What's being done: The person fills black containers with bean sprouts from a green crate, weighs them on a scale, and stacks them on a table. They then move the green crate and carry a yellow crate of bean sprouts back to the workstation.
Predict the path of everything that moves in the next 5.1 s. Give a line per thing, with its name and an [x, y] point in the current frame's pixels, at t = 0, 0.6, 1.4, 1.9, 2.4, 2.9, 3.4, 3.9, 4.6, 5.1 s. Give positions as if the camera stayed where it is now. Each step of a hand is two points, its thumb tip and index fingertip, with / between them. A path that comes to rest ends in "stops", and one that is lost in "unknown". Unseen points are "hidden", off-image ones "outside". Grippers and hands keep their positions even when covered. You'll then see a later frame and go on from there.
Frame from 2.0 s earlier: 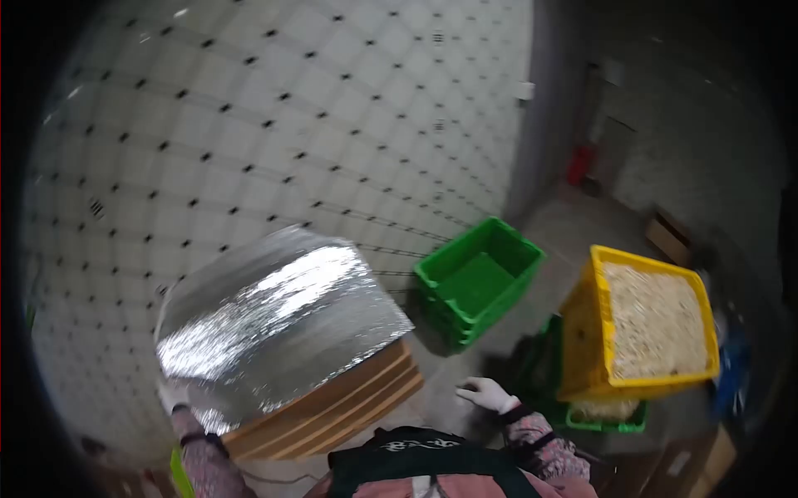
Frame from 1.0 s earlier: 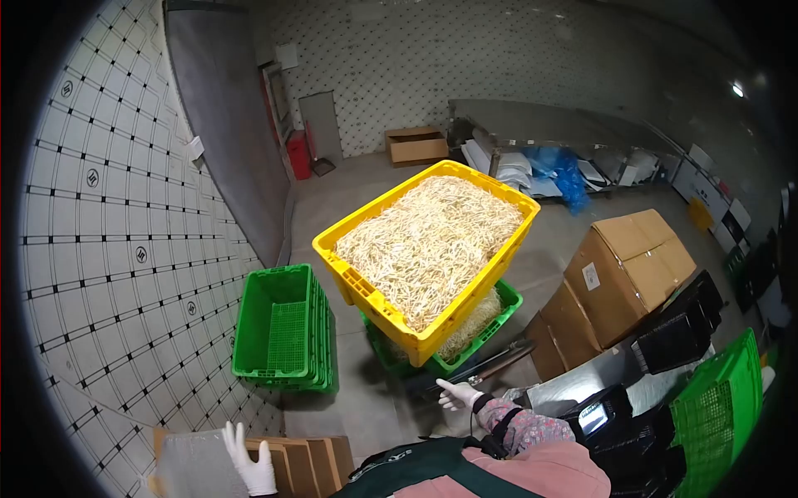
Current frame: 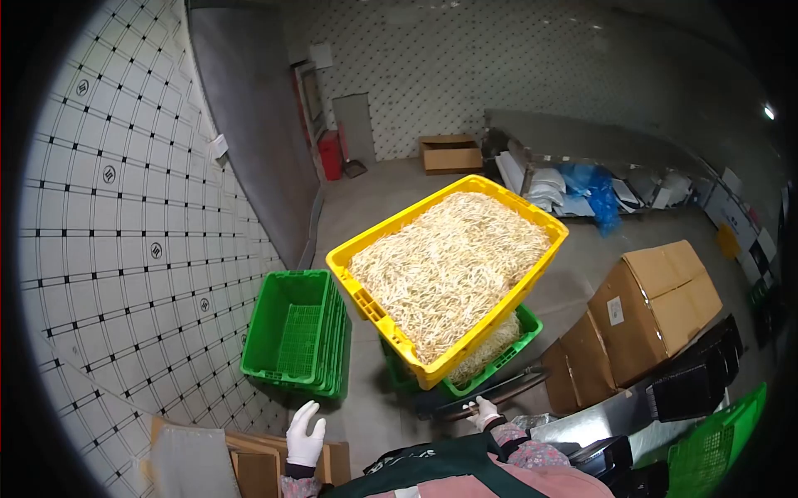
yellow crate of bean sprouts: [448, 270] [448, 270] [443, 272] [446, 268] [444, 288] [455, 282] [449, 285] [441, 290] [424, 300] [421, 288]
left hand: [322, 423]/[316, 407] [328, 396]/[326, 378] [366, 297]/[369, 299] [368, 297]/[366, 296] [366, 294]/[367, 296] [361, 288]/[363, 292] [363, 303]/[357, 304] [363, 308]/[356, 312] [358, 352]/[346, 356] [332, 344]/[318, 344]
right hand: [477, 396]/[475, 398] [481, 397]/[480, 397] [497, 378]/[499, 396] [570, 243]/[576, 251] [553, 238]/[554, 230] [568, 248]/[571, 238] [559, 226]/[554, 223] [506, 197]/[503, 200] [472, 189]/[464, 187] [496, 183]/[495, 181]

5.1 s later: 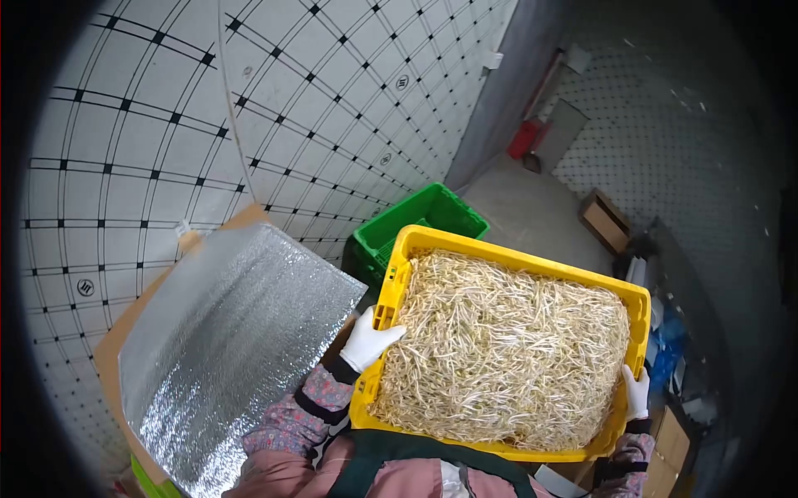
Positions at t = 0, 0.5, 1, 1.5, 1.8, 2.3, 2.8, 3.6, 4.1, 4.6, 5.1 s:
yellow crate of bean sprouts: [501, 349] [494, 355] [486, 355] [470, 362] [465, 365] [454, 394] [437, 436] [367, 483] outside hidden hidden
left hand: [404, 329]/[396, 313] [383, 339]/[377, 322] [387, 340]/[380, 327] [387, 338]/[378, 326] [384, 341]/[375, 332] [373, 383]/[361, 372] [346, 438]/[333, 423] outside unknown
right hand: [627, 369]/[629, 366] [628, 367]/[630, 364] [622, 354]/[624, 353] [601, 371]/[602, 370] [594, 380]/[596, 379] [596, 393]/[597, 393] [588, 417]/[590, 414] [513, 391]/[516, 387] outside/[346, 482] outside unknown

